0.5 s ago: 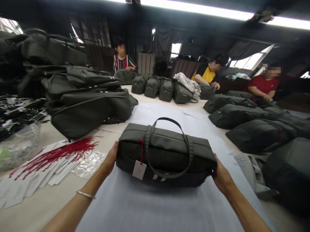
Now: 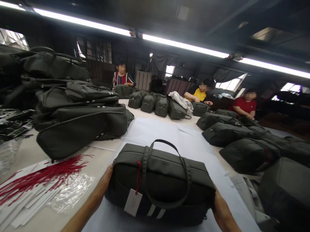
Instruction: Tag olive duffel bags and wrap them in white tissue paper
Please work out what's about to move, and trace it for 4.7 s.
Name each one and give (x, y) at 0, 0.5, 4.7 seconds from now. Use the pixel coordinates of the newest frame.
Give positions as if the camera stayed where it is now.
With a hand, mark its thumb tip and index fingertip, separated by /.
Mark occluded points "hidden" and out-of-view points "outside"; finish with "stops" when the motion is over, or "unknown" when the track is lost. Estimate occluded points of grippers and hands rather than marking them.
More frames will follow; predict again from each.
olive duffel bag with white stripes and hang tag: (160, 185) (154, 193) (154, 193)
white tissue paper sheet: (162, 174) (162, 174) (167, 166)
left hand: (111, 164)/(115, 159) (119, 153)/(117, 139) (115, 162)/(113, 163)
right hand: (210, 181)/(203, 175) (214, 169)/(210, 163) (224, 211)/(218, 199)

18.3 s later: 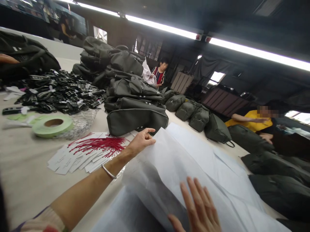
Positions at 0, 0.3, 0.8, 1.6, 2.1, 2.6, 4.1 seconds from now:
white tissue paper sheet: (177, 177) (166, 164) (162, 164) (181, 172) (203, 198) (202, 208) (198, 193)
left hand: (157, 141)/(155, 131) (154, 133)/(152, 125) (153, 148)/(149, 149) (153, 141)/(151, 139) (170, 166)/(177, 162) outside (146, 144)/(150, 140)
right hand: (171, 199)/(177, 178) (169, 169)/(168, 161) (175, 169)/(170, 161) (160, 187)/(152, 177) (158, 188)/(152, 174) (172, 182)/(165, 170) (161, 198)/(158, 186)

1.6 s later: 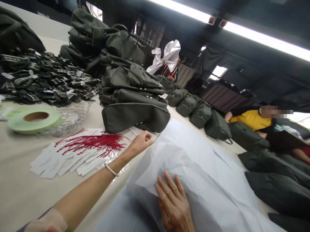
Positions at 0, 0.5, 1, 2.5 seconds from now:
white tissue paper sheet: (189, 180) (218, 216) outside (210, 207)
left hand: (156, 142)/(154, 140) (178, 174)/(185, 169) outside (148, 145)/(152, 140)
right hand: (164, 197)/(155, 185) (163, 200)/(156, 184) (181, 194)/(171, 179) (166, 210)/(162, 195)

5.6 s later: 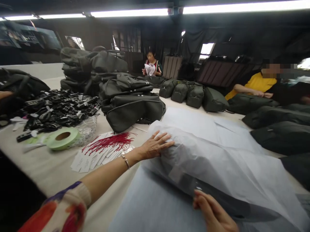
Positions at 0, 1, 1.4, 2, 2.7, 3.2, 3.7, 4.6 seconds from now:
white tissue paper sheet: (213, 168) (194, 155) (195, 158) (192, 160) (211, 166) (235, 172) (228, 173) (233, 174)
small piece of clear tape: (198, 187) (167, 161) (167, 159) hidden hidden hidden hidden hidden
left hand: (160, 154)/(173, 143) (167, 159)/(173, 144) (168, 157)/(174, 145) (166, 154)/(173, 140) (275, 210)/(299, 202) (273, 210)/(301, 210) (260, 216)/(269, 209) (215, 187)/(219, 184)
right hand: (199, 199)/(196, 192) (164, 158)/(167, 164) (164, 157)/(166, 165) (164, 174)/(163, 185) (245, 226)/(255, 212) (232, 198)/(227, 187) outside (241, 172)/(242, 159)

